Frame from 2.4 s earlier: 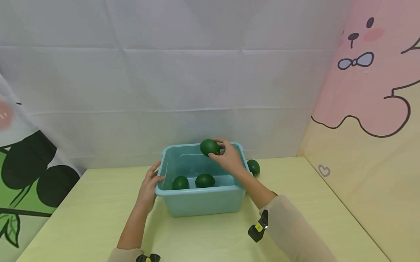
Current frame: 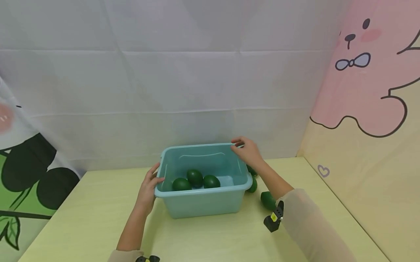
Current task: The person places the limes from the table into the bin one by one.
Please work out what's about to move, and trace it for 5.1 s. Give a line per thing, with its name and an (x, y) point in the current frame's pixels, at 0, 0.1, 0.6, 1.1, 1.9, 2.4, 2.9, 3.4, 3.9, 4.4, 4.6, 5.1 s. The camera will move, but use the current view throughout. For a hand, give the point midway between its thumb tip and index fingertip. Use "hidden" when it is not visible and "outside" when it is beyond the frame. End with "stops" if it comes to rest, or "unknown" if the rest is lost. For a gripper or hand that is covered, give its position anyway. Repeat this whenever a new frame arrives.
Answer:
green lime: (268, 200) (268, 200) (268, 200) (268, 200) (268, 200) (268, 200) (271, 201) (270, 200) (271, 197) (273, 179) (273, 173) (272, 165)
right hand: (225, 144) (228, 144) (240, 149) (250, 158) (256, 175) (258, 188) (260, 196) (258, 200) (260, 197) (261, 180) (261, 173) (258, 165)

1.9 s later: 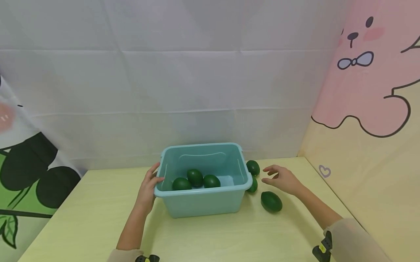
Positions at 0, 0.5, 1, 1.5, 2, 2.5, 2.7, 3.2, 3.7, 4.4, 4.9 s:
green lime: (271, 202) (271, 202) (271, 202) (270, 201) (271, 198) (273, 180) (273, 173) (271, 165) (263, 159) (250, 154) (242, 151)
right hand: (257, 175) (258, 188) (260, 196) (259, 200) (261, 198) (262, 180) (262, 173) (258, 165) (251, 159) (238, 154) (230, 151)

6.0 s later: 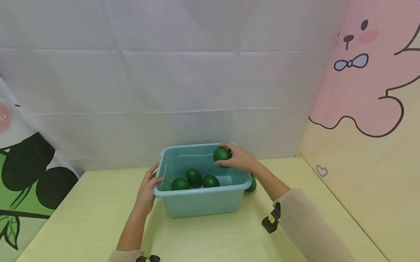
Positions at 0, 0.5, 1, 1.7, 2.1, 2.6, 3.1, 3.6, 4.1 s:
green lime: (222, 155) (216, 157) (216, 158) (216, 161) (222, 177) stops

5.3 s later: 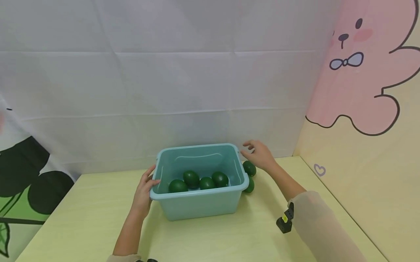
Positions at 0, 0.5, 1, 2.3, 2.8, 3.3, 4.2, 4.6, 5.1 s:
green lime: (249, 186) (249, 186) (249, 186) (250, 186) (250, 185) (250, 181) (256, 175) (258, 173) (260, 168)
right hand: (236, 148) (241, 155) (244, 164) (243, 178) (242, 179) (244, 178) (252, 172) (254, 168) (256, 164)

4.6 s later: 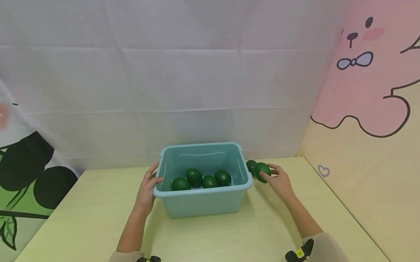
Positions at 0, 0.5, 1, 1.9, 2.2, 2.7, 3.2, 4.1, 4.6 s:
green lime: (262, 172) (264, 168) (265, 165) (261, 153) (256, 151) (247, 148) (240, 147) (229, 148) (221, 151)
right hand: (258, 168) (260, 164) (261, 160) (256, 149) (251, 147) (243, 144) (236, 143) (225, 144) (217, 147)

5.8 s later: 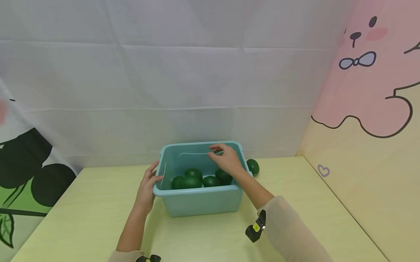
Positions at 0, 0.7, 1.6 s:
right hand: (203, 151) (222, 143) (252, 151)

